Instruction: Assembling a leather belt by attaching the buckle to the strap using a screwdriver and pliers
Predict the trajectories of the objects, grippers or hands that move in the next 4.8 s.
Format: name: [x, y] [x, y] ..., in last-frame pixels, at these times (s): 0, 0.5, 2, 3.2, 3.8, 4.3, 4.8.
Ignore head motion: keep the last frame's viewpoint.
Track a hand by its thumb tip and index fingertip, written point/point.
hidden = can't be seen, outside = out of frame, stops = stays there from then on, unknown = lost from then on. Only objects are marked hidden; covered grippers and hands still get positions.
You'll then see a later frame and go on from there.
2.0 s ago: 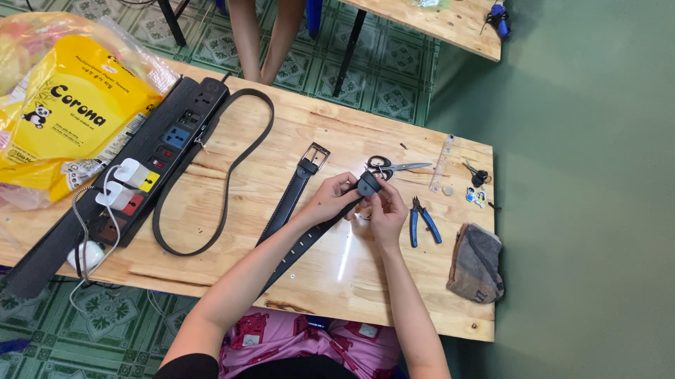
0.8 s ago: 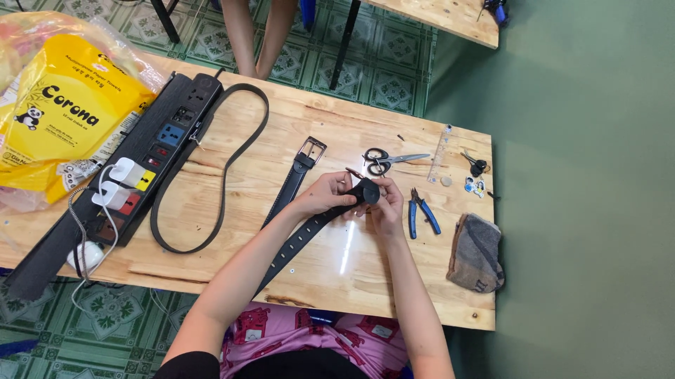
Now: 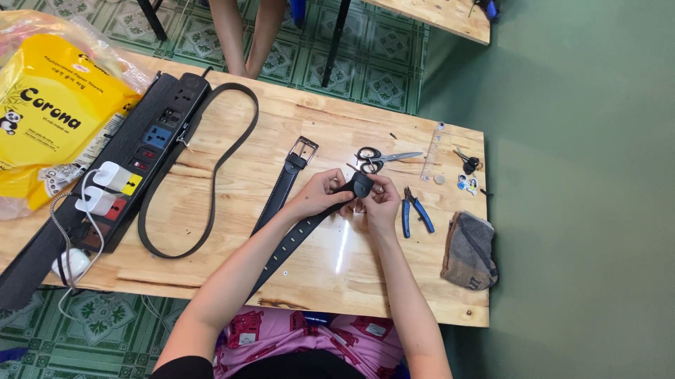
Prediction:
black leather belt strap: [289, 241] [294, 243] [294, 246] [302, 242] [263, 228] [264, 230] [260, 234]
metal buckle with black leather tab: [361, 183] [363, 180] [360, 182] [410, 168] [409, 170] [385, 174] [365, 178]
left hand: [355, 196]/[346, 192] [335, 172]/[330, 142] [347, 187]/[353, 188] [357, 175]/[360, 174] [374, 173]/[375, 169] [345, 173]/[362, 169] [363, 192]/[364, 165]
right hand: [358, 189]/[368, 177] [358, 188]/[370, 176] [358, 188]/[368, 175] [406, 179]/[422, 169] [405, 180]/[420, 170] [390, 182]/[398, 169] [370, 190]/[373, 174]

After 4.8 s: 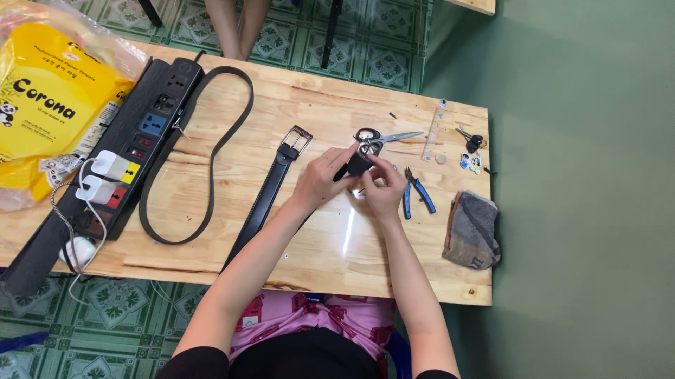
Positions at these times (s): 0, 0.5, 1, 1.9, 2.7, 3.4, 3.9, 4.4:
metal buckle with black leather tab: [362, 159] [362, 155] [361, 158] [390, 148] [377, 151] stops
black belt keeper loop: hidden hidden hidden [351, 162] [341, 145] [344, 144] stops
left hand: [359, 173]/[359, 145] [356, 169]/[360, 151] [361, 176]/[359, 158] [349, 166]/[352, 156] [348, 169]/[340, 152] [332, 155]/[343, 153] [336, 156]/[341, 148] [330, 149]/[333, 150]
right hand: [368, 171]/[369, 154] [366, 169]/[365, 153] [370, 168]/[366, 157] [393, 162]/[396, 151] [382, 162]/[384, 152] stops

